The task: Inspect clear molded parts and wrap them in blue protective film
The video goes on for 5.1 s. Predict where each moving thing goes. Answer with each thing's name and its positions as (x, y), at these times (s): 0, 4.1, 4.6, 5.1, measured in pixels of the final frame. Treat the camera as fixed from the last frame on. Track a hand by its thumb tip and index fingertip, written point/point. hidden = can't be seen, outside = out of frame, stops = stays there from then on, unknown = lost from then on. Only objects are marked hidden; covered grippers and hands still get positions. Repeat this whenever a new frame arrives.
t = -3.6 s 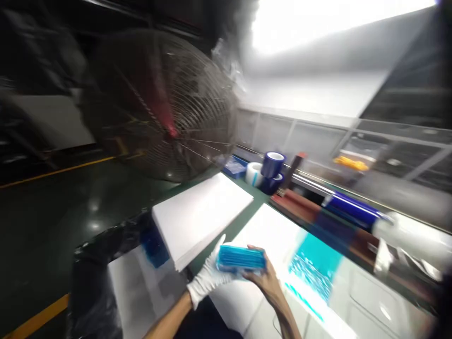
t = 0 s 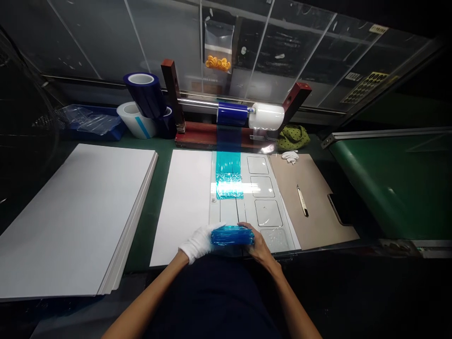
blue film-wrapped stack of parts: (232, 236) (213, 227) (213, 233) (206, 239)
right hand: (245, 243)/(239, 224) (222, 237)/(216, 227) (234, 214)/(222, 216) (248, 215)/(218, 220)

